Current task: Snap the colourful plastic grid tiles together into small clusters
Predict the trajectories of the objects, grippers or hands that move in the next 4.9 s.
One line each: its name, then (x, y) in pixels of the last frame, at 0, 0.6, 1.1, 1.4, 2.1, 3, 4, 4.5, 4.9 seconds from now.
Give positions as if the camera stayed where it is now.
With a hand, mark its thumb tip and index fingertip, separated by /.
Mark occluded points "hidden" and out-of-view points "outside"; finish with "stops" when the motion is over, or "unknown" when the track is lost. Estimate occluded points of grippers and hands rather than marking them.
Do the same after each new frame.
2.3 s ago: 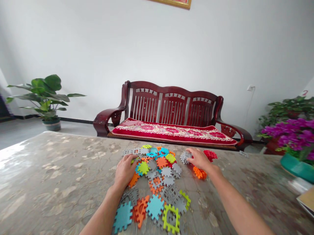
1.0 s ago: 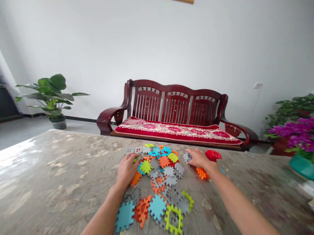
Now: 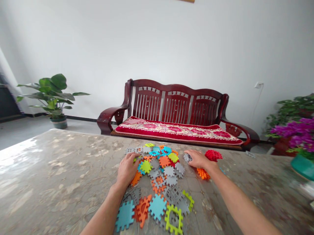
solid grey square tile: (180, 169) (180, 169) (180, 169) hidden hidden (178, 170) (186, 170) hidden hidden
right hand: (191, 163)/(184, 152) (191, 164)/(183, 152) (188, 162)/(181, 150) (172, 169)/(169, 162) (164, 174)/(158, 168) (178, 173)/(176, 164) (186, 173)/(182, 167) (173, 175)/(171, 168) (177, 173)/(177, 163)

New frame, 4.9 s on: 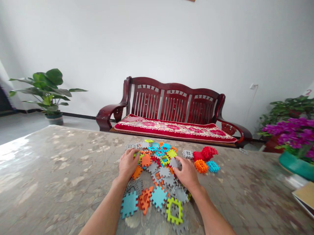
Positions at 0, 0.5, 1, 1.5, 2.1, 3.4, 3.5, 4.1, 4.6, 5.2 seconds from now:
solid grey square tile: (175, 163) (185, 162) (184, 163) (185, 163) (186, 163) hidden hidden hidden hidden hidden
solid grey square tile: (164, 172) (164, 172) (164, 172) (164, 172) (166, 171) (187, 162) (187, 162) (187, 163) (187, 163) hidden
solid grey square tile: (169, 180) (169, 180) (169, 180) (169, 180) (169, 180) (169, 180) (169, 180) (172, 179) (171, 178) (187, 160)
right hand: (176, 167)/(175, 158) (186, 165)/(186, 157) (186, 167)/(183, 160) (171, 170)/(168, 162) (167, 176)/(164, 165) (188, 165)/(187, 156) (188, 164)/(186, 156) (169, 190)/(166, 171) (171, 185)/(165, 171) (188, 164)/(185, 154)

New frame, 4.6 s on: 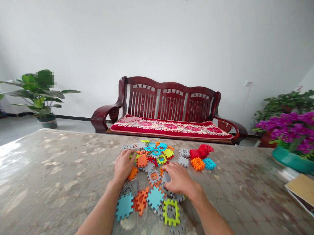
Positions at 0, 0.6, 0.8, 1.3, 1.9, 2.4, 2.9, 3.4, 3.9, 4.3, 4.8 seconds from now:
solid grey square tile: (166, 178) (183, 159) (182, 160) hidden hidden hidden (182, 161) stops
right hand: (168, 184)/(162, 170) (185, 163)/(181, 153) (185, 164)/(181, 154) (182, 167)/(177, 158) (185, 168)/(178, 163) (186, 169)/(177, 164) (187, 166)/(179, 162) (164, 172)/(157, 170) (151, 177)/(149, 167) (154, 180)/(150, 173) (155, 177)/(155, 171)

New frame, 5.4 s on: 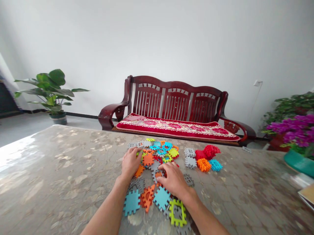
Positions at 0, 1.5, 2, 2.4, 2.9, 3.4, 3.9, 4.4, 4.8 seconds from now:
grey open-frame tile: (158, 175) (175, 164) (188, 151) stops
solid orange square tile: (148, 159) (148, 159) (148, 159) (148, 159) (148, 159) (152, 170) (153, 177) stops
left hand: (140, 153)/(142, 150) (140, 153)/(142, 150) (140, 153)/(141, 150) (140, 153)/(142, 150) (140, 153)/(142, 150) (145, 155)/(143, 157) (142, 153)/(143, 154) (140, 153)/(142, 151) (140, 153)/(142, 151)
right hand: (159, 178)/(159, 171) (175, 170)/(171, 160) (190, 155)/(187, 145) (196, 155)/(190, 146) (190, 155)/(184, 148) (175, 168)/(169, 163) (171, 163)/(166, 159) (167, 158)/(163, 152) (166, 157)/(164, 149)

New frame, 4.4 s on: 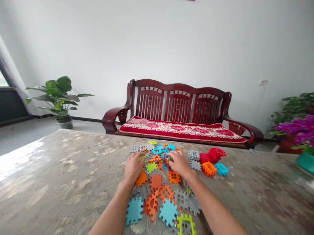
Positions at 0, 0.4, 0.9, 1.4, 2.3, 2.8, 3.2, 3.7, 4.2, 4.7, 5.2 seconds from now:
grey lattice tile: hidden hidden hidden hidden (175, 167) (175, 164) (171, 168) (169, 175) (172, 177) (171, 177) (173, 173)
right hand: (170, 162)/(166, 156) (169, 160)/(167, 152) (167, 159)/(165, 152) (170, 156)/(165, 149) (179, 165)/(174, 160) (176, 161)/(173, 158) (174, 163)/(170, 163) (173, 173)/(166, 170) (178, 178)/(168, 169) (180, 181)/(168, 173) (180, 178)/(174, 170)

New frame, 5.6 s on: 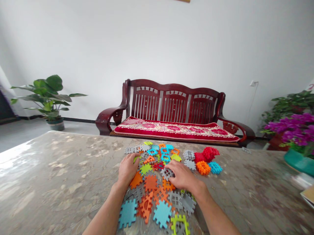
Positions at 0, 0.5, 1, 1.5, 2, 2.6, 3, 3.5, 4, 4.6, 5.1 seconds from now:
grey lattice tile: (167, 174) (168, 173) (178, 159) (192, 152) (192, 152) (189, 154) stops
lime green square frame tile: (180, 227) (180, 227) (180, 227) (180, 227) (180, 227) (180, 227) (180, 227) (181, 230) (171, 193) (167, 169) (161, 167)
solid blue square tile: (162, 213) (162, 213) (162, 213) (162, 213) (162, 213) (162, 213) (162, 213) (162, 213) (162, 188) (160, 171) hidden
orange triangle tile: (146, 206) (146, 206) (146, 206) (146, 206) (146, 206) (146, 206) (146, 206) (146, 206) (146, 206) (146, 205) (146, 198)
left hand: (138, 158)/(140, 156) (138, 157)/(140, 156) (138, 158)/(140, 156) (138, 158)/(140, 156) (137, 158)/(140, 156) (138, 158)/(140, 156) (138, 158)/(140, 156) (133, 156)/(136, 154) (138, 158)/(140, 156) (146, 223)/(152, 187) (145, 199)/(147, 197)
right hand: (173, 178)/(165, 171) (173, 179)/(165, 170) (181, 165)/(176, 154) (196, 155)/(195, 146) (194, 155)/(195, 147) (194, 154)/(192, 148) (179, 161)/(175, 155) (171, 221)/(167, 180) (166, 208)/(163, 180) (163, 176)/(162, 164) (170, 162)/(168, 158)

